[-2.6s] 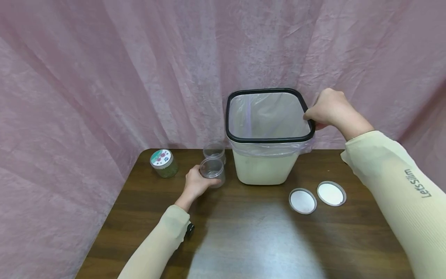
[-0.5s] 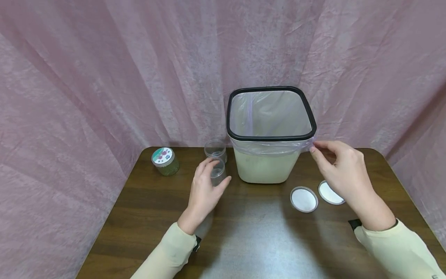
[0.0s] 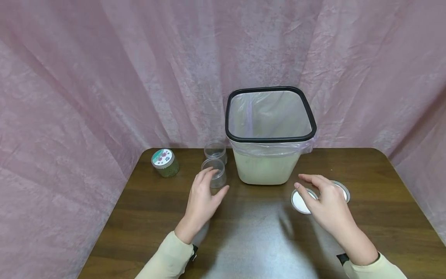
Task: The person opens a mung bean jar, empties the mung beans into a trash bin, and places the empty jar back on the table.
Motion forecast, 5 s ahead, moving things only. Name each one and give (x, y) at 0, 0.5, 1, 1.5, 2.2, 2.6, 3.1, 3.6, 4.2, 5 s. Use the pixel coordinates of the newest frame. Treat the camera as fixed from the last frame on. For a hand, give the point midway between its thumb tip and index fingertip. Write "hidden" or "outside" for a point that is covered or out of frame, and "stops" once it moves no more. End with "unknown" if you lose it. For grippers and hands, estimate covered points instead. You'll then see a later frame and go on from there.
clear jar of mung beans: (166, 165) (166, 165) (166, 165) (166, 165) (167, 164) (169, 169) (178, 168) (221, 180) (258, 191) (265, 191)
jar lid with floral label: (162, 158) (162, 158) (162, 158) (162, 158) (163, 158) (166, 162) (176, 161) (222, 174) (265, 188) (275, 188)
left hand: (221, 178) (208, 178) (157, 151) (158, 155) (163, 161) (166, 164) (180, 163) (222, 177) (260, 191) (265, 191)
right hand: (295, 180) (286, 196) (285, 196) (283, 192) (285, 192) (289, 190) (294, 188) (294, 184) (276, 180) (267, 188)

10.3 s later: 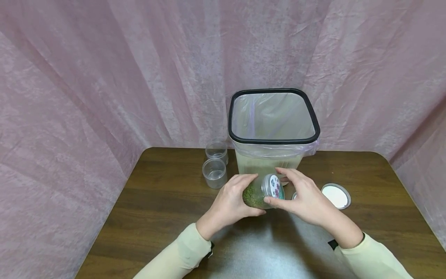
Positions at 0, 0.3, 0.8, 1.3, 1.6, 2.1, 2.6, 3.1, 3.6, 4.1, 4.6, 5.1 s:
clear jar of mung beans: (261, 191) (260, 191) (260, 192) (260, 192) (259, 194) (250, 189) (235, 180) (234, 181) (235, 182) (234, 181) (234, 181) (231, 180)
jar lid with floral label: (275, 189) (274, 189) (274, 189) (274, 190) (273, 192) (282, 187) (282, 198) (276, 201) (272, 202) (275, 206) stops
left hand: (259, 193) (258, 192) (257, 193) (257, 193) (257, 195) (247, 190) (234, 181) (233, 182) (233, 183) (232, 183) (233, 183) (229, 181)
right hand: (269, 184) (269, 185) (269, 184) (267, 186) (267, 187) (276, 183) (277, 196) (271, 198) (268, 198) (274, 203) (274, 208) (275, 209)

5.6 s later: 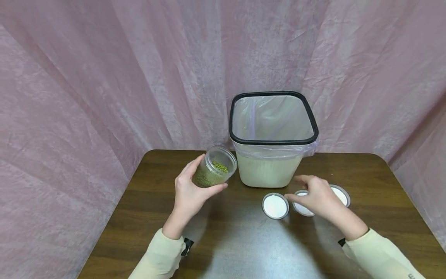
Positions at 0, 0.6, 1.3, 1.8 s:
clear jar of mung beans: (215, 168) (185, 145) (185, 136) (187, 129)
left hand: (213, 169) (188, 147) (187, 136) (188, 130)
right hand: (288, 185) (324, 126) (310, 114) (308, 118)

